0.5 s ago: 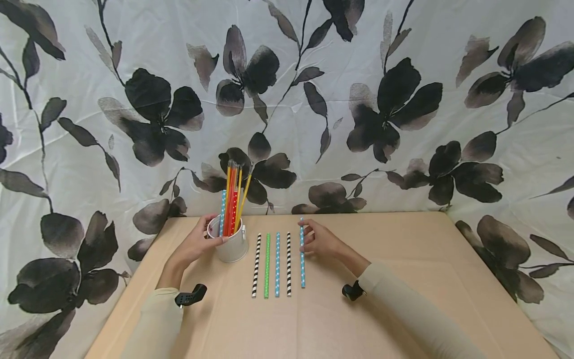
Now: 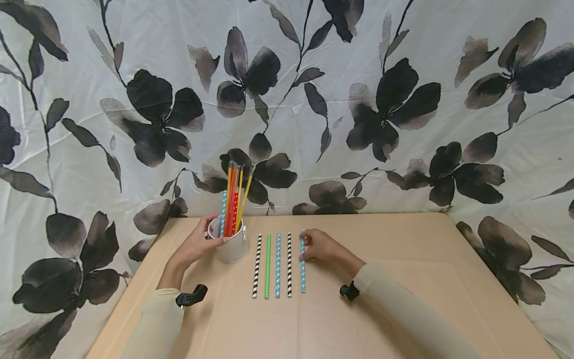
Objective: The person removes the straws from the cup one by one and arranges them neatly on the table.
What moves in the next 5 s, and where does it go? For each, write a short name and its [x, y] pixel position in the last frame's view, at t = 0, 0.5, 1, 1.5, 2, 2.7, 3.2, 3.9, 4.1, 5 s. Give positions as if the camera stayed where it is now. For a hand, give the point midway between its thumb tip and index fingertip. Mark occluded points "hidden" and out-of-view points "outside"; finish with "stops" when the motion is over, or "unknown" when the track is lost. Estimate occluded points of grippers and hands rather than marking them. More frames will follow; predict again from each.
right hand: [298, 249] [296, 251] [298, 249] [299, 251] [298, 252] [286, 234] [267, 221] [240, 214] [236, 211] [231, 205]

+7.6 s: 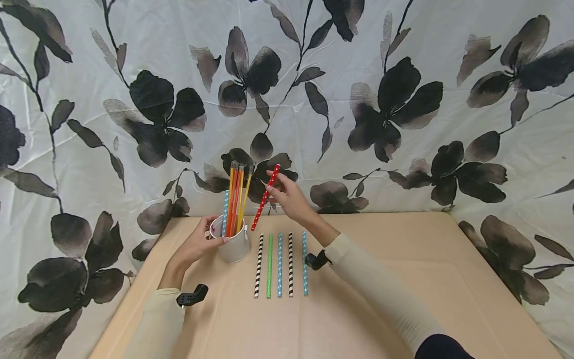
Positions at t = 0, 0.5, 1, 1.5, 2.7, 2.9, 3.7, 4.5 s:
red patterned straw: [265, 198] [281, 207] [300, 215] [314, 224] [321, 255] [320, 259] [314, 264] [311, 265]
right hand: [265, 181] [279, 190] [297, 199] [311, 207] [317, 238] [316, 242] [306, 251] [302, 252]

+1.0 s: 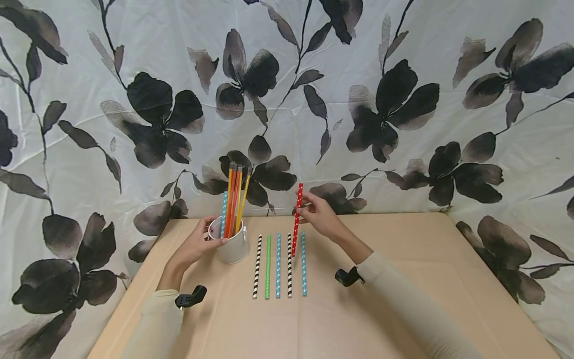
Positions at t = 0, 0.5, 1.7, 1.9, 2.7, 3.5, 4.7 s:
red patterned straw: [297, 219] [313, 229] [317, 261] [317, 265] [311, 270] [307, 271] [308, 280]
right hand: [295, 203] [309, 211] [315, 243] [313, 247] [304, 256] [300, 257] [299, 265]

